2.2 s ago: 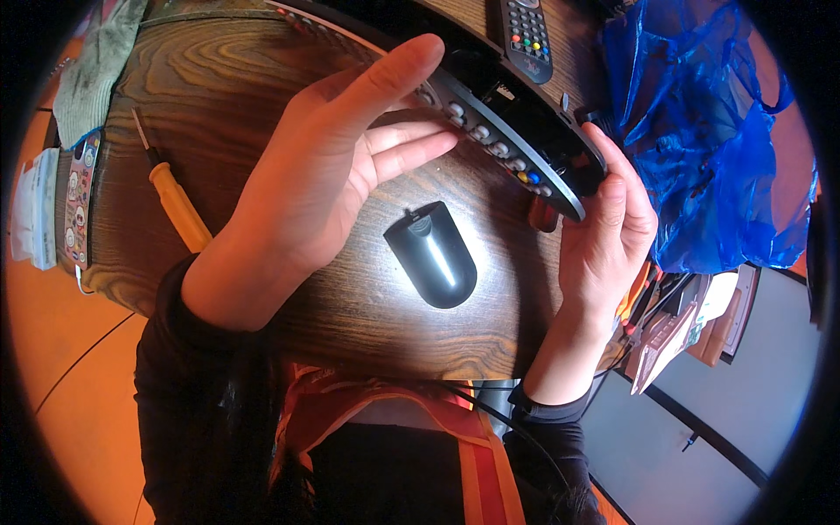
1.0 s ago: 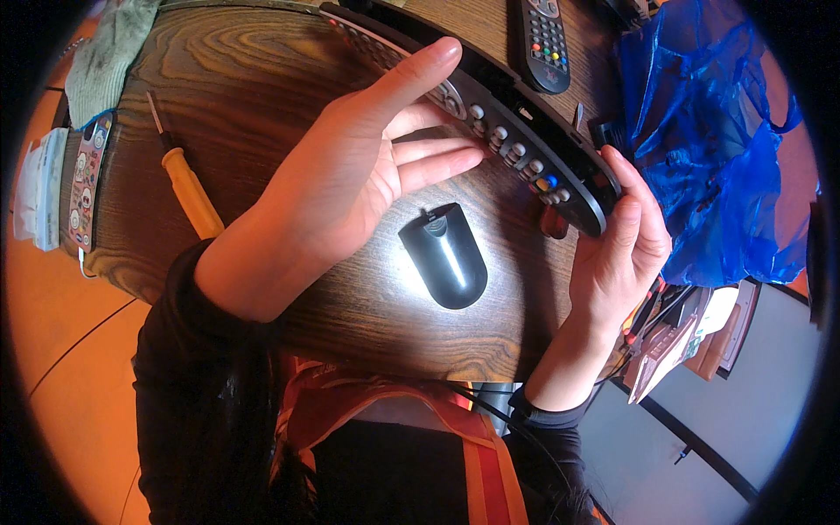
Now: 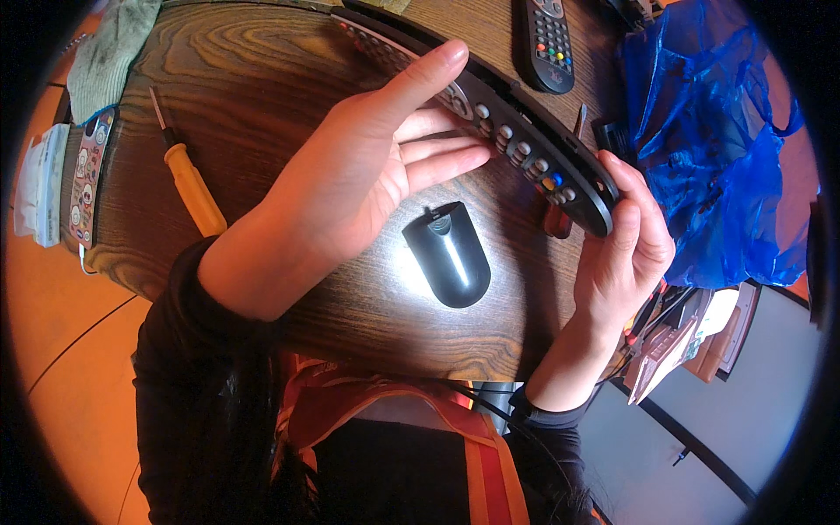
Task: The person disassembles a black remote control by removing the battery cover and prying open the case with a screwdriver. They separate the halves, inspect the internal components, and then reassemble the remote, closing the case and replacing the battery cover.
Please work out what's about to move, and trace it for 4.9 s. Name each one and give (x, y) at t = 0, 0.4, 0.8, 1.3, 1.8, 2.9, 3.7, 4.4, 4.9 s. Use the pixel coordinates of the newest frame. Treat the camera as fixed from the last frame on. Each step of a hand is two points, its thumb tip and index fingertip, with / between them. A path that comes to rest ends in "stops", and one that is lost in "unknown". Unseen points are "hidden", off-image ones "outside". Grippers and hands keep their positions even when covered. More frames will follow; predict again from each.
black remote control: (496, 109) (493, 112) (508, 106) (513, 102) (503, 111) (531, 119) (491, 96) (469, 97) (460, 125)
left hand: (453, 38)/(476, 75) (441, 40)/(474, 73) (430, 27)/(489, 59) (451, 22)/(488, 29) (470, 276)/outside (540, 264)/(612, 100) outside (437, 8)/outside (452, 47)/(477, 28)
right hand: (608, 195)/(594, 162) (591, 212)/(582, 169) (540, 249)/(611, 182) (569, 268)/(632, 215) (556, 297)/(650, 168) (576, 247)/(624, 182) (566, 219)/(640, 193) (558, 198)/(583, 160) (513, 204)/(602, 147)

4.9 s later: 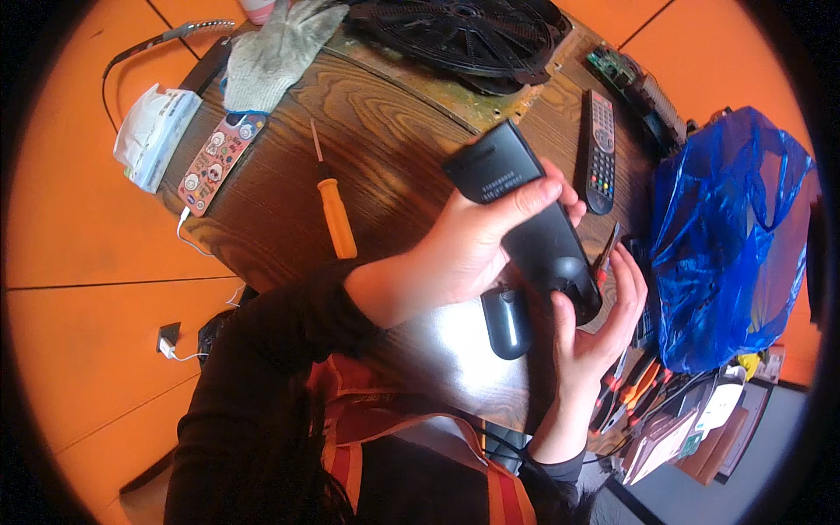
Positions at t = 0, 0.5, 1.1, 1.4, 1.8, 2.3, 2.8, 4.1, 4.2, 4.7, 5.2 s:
black remote control: (535, 230) (569, 259) (578, 274) (580, 282) (587, 263) (584, 263) (578, 285) (618, 306) (617, 306) (629, 318) (631, 324)
left hand: (544, 186)/(557, 174) (569, 260)/(591, 216) (583, 294)/(598, 208) (575, 330)/(606, 222) (567, 223)/(586, 200) (556, 213)/(578, 206) (570, 226)/(585, 247) (529, 358)/(561, 300) (525, 356)/(558, 299) (552, 354)/(572, 320) (555, 359)/(574, 321)
right hand: (556, 286)/(618, 252) (543, 301)/(583, 254) (557, 316)/(595, 265) (555, 336)/(588, 283) (561, 302)/(592, 265) (574, 290)/(586, 267) (593, 295)/(614, 258) (646, 299)/(699, 274) (646, 299)/(699, 277) (697, 330)/(710, 277) (690, 336)/(710, 287)

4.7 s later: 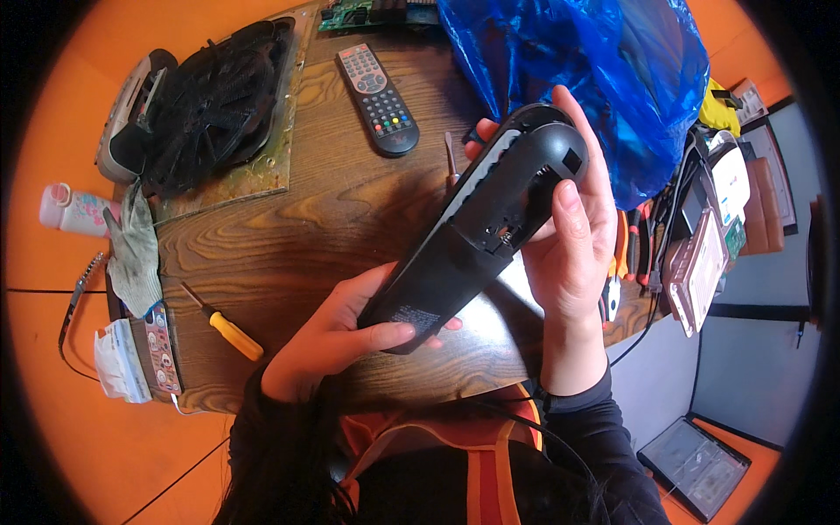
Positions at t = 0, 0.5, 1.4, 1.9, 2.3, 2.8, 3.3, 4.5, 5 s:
black remote control: (472, 236) (479, 240) (487, 244) (486, 253) (486, 258) (408, 201) (402, 227) (380, 218) (379, 223)
left hand: (416, 333)/(441, 273) (419, 336)/(443, 273) (422, 335)/(442, 274) (427, 348)/(446, 289) (431, 351)/(446, 294) (294, 221)/(297, 179) (297, 248)/(281, 208) (366, 240)/(345, 171) (374, 258)/(335, 169)
right hand: (563, 180)/(555, 96) (557, 194)/(563, 107) (616, 184)/(531, 117) (567, 187)/(544, 137) (567, 179)/(539, 131) (557, 180)/(559, 121) (586, 210)/(581, 135) (418, 291)/(413, 212) (423, 290)/(409, 211)

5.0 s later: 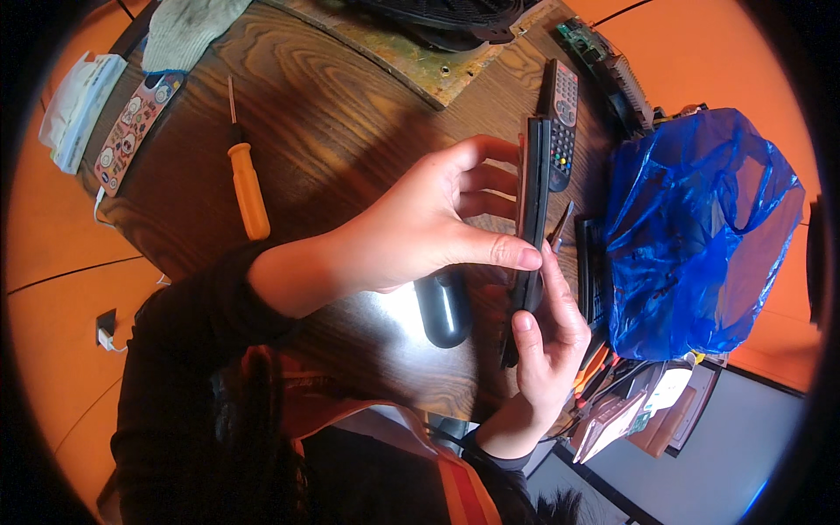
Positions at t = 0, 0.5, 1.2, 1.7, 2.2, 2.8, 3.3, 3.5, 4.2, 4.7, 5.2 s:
black remote control: (529, 236) (532, 229) (537, 256) (538, 257) (541, 256) (564, 268) (564, 266) (562, 267) (565, 253) (519, 232) (519, 237)
left hand: (524, 268)/(532, 158) (526, 258)/(532, 151) (525, 294)/(552, 190) (524, 299)/(554, 187) (525, 302)/(552, 186) (520, 338)/(579, 209) (523, 338)/(584, 206) (517, 340)/(576, 209) (530, 313)/(582, 200) (463, 138)/(532, 172) (469, 145)/(539, 174)
right hand: (507, 313)/(544, 245) (508, 324)/(552, 242) (508, 313)/(547, 257) (504, 313)/(545, 261) (506, 318)/(545, 265) (504, 329)/(556, 279) (505, 328)/(549, 283) (504, 328)/(545, 280) (504, 314)/(553, 279) (514, 286)/(514, 253) (511, 275)/(572, 254)

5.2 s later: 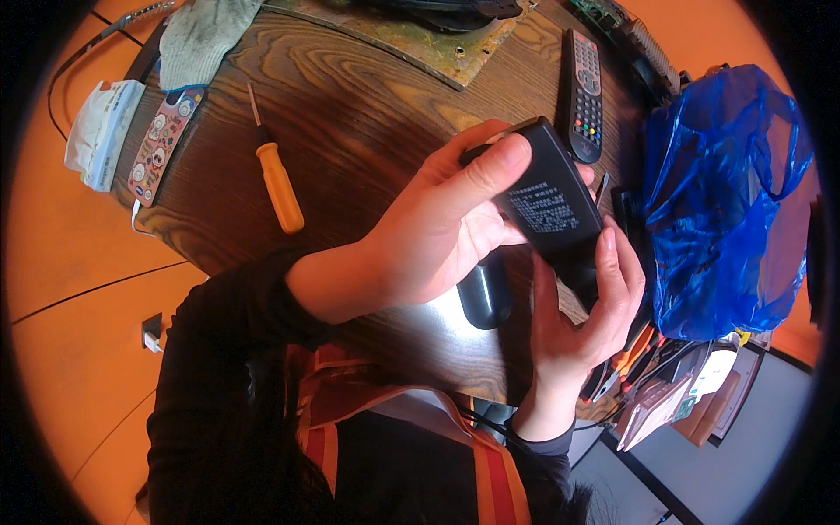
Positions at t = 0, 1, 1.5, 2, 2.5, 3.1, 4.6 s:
black remote control: (549, 210) (571, 240) (558, 246) (610, 233) (584, 270) (591, 269) (578, 300)
left hand: (483, 119)/(562, 143) (546, 243)/(558, 190) (525, 253)/(527, 214) (531, 178)/(550, 116) (526, 259)/(558, 230) (523, 258)/(548, 235) (528, 311)/(539, 315)
right hand: (547, 252)/(605, 226) (588, 267)/(615, 251) (584, 280)/(616, 261) (640, 292)/(677, 271) (625, 318)/(660, 281) (647, 314)/(664, 254) (682, 295)/(645, 235)

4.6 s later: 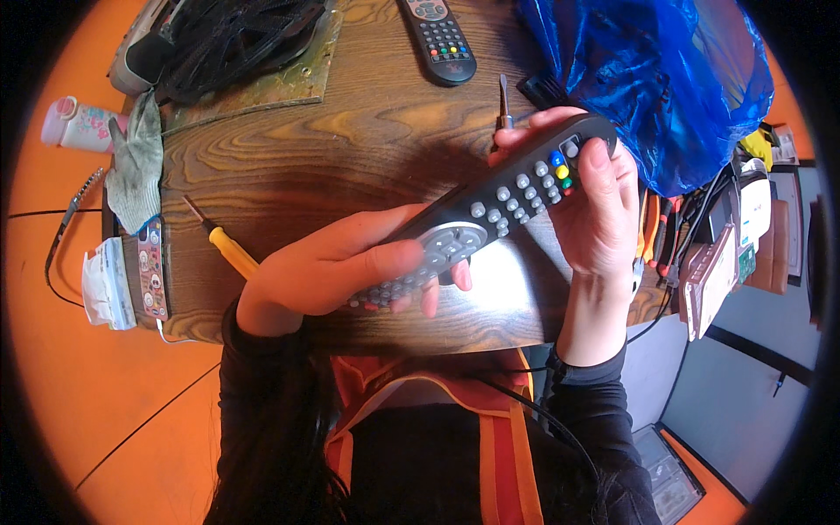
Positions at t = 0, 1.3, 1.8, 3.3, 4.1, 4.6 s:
black remote control: (479, 217) (314, 127) (348, 124) (330, 145) (314, 141) (408, 123)
black battery cover: hidden (424, 248) (482, 180) (438, 188) (427, 201) (432, 206)
left hand: (425, 254)/(470, 249) (237, 112)/(305, 60) (286, 114)/(354, 66) (396, 185)/(364, 122) (382, 178)/(346, 126) (399, 173)/(370, 114)
right hand: (600, 141)/(527, 108) (438, 266)/(423, 198) (479, 209)/(513, 133) (454, 236)/(466, 160) (446, 244)/(447, 173) (452, 246)/(442, 167)

